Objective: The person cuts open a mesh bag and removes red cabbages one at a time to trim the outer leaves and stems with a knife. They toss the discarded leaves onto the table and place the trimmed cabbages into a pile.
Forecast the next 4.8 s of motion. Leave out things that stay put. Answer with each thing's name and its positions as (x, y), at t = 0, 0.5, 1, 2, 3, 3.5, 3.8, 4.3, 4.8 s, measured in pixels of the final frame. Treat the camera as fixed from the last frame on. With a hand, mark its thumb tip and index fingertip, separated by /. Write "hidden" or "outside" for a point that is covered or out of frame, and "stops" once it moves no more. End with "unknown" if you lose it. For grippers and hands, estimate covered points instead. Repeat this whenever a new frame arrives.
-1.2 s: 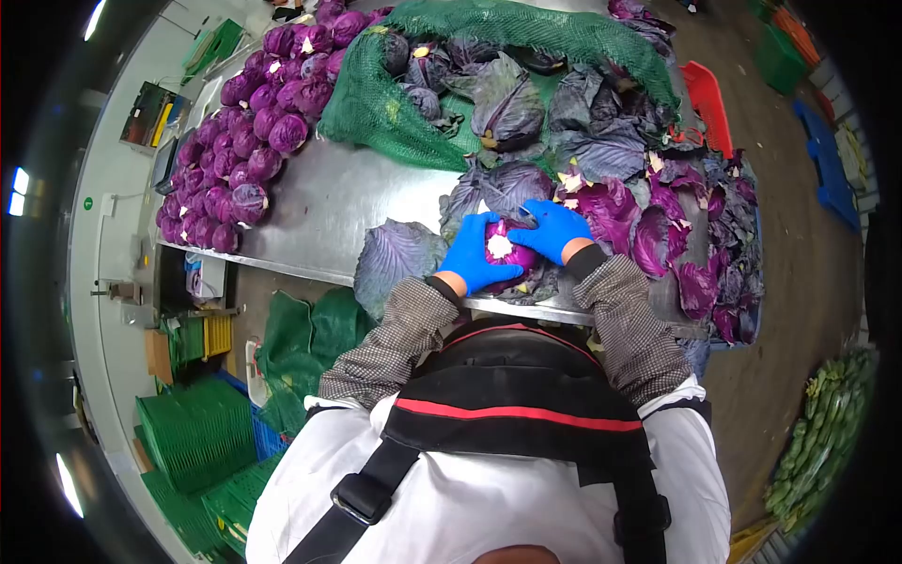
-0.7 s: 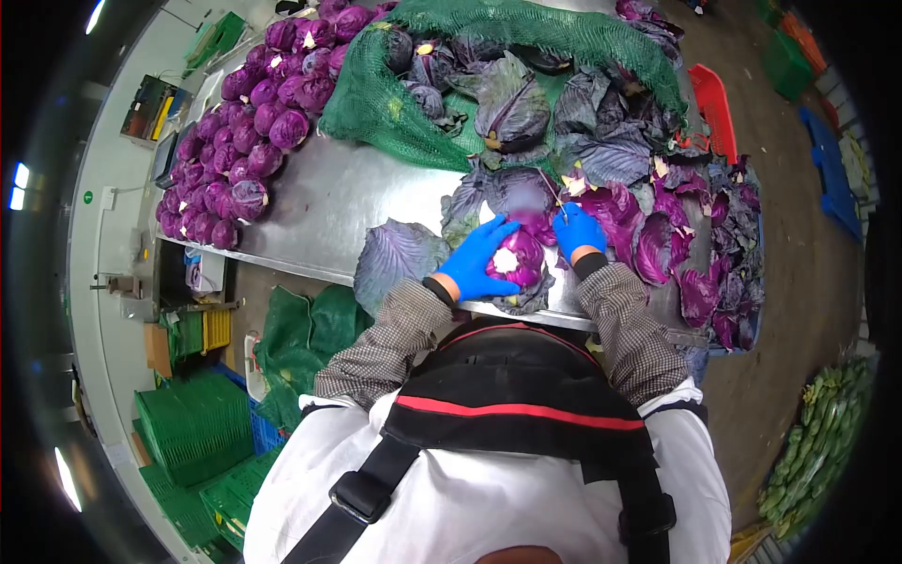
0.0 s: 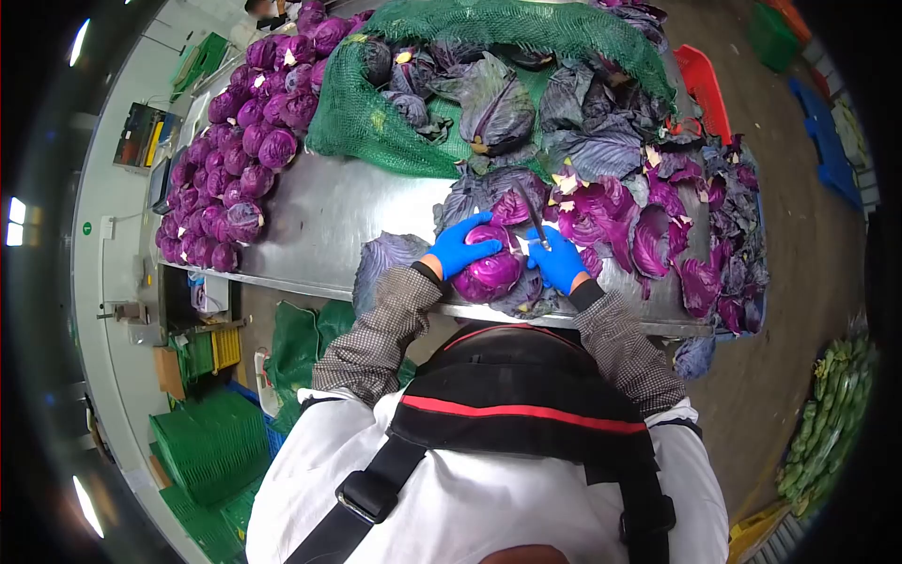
red cabbage head: (486, 264) (484, 267) (475, 263) (485, 241) (467, 202) (460, 208) (467, 212) (480, 200) (512, 224)
curved knife: (534, 219) (547, 209) (532, 218) (579, 150) (530, 220) (538, 162) (527, 178) (554, 150) (548, 196)
purple cabbage leaf: hidden hidden hidden hidden hidden hidden (524, 205) (515, 316) (515, 316)
left hand: (496, 249)/(491, 216) (489, 271)/(488, 224) (469, 242)/(463, 219) (453, 199)/(495, 197) (427, 190)/(461, 169) (428, 201)/(465, 178) (440, 205)/(472, 184) (439, 189)/(477, 169) (515, 259)/(481, 189)
right hand: (525, 247)/(529, 248) (551, 239)/(555, 233) (535, 252)/(530, 234) (575, 189)/(598, 155) (531, 264)/(528, 243) (536, 238)/(537, 196) (545, 241)/(549, 222) (556, 219)/(563, 169) (555, 211)/(537, 232)

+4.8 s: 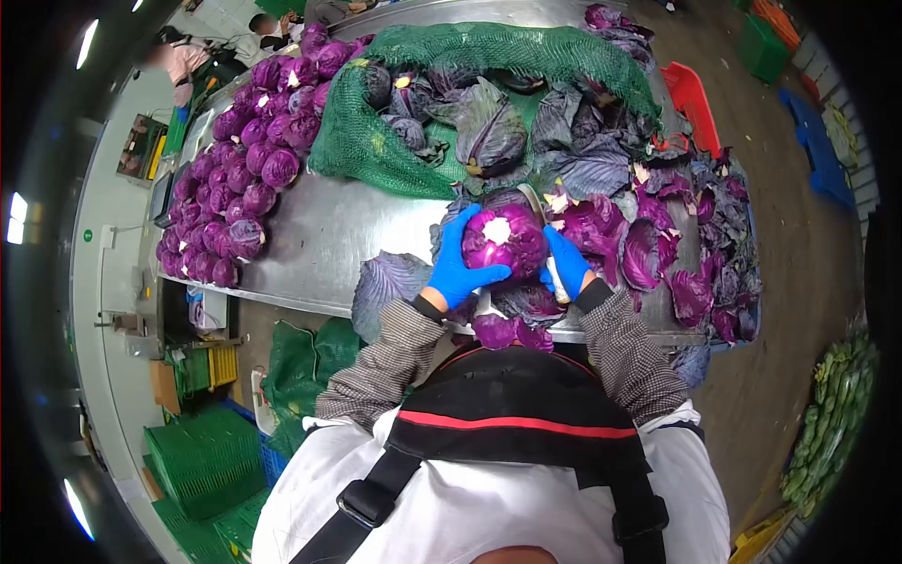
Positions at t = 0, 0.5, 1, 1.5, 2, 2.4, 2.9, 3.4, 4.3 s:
red cabbage head: (505, 241) (525, 248) (519, 253) (491, 237) (476, 225) (482, 227) (467, 232) (449, 238) (398, 237)
curved knife: (540, 214) (542, 247) (542, 207) (575, 204) (556, 202) (538, 200) (513, 198) (482, 191) (425, 182)
left hand: (508, 273)/(475, 208) (539, 262)/(501, 210) (528, 274)/(495, 218) (437, 227)/(467, 210) (420, 223)/(475, 206) (421, 228)/(477, 207) (403, 232)/(459, 207) (412, 239)/(454, 219) (342, 225)/(385, 199)
right hand: (547, 228)/(529, 249) (562, 270)/(565, 266) (546, 236)/(557, 220) (571, 222)/(586, 198) (546, 239)/(579, 192) (504, 259)/(538, 221) (512, 250)/(524, 234) (486, 230)/(510, 196) (431, 227)/(443, 219)

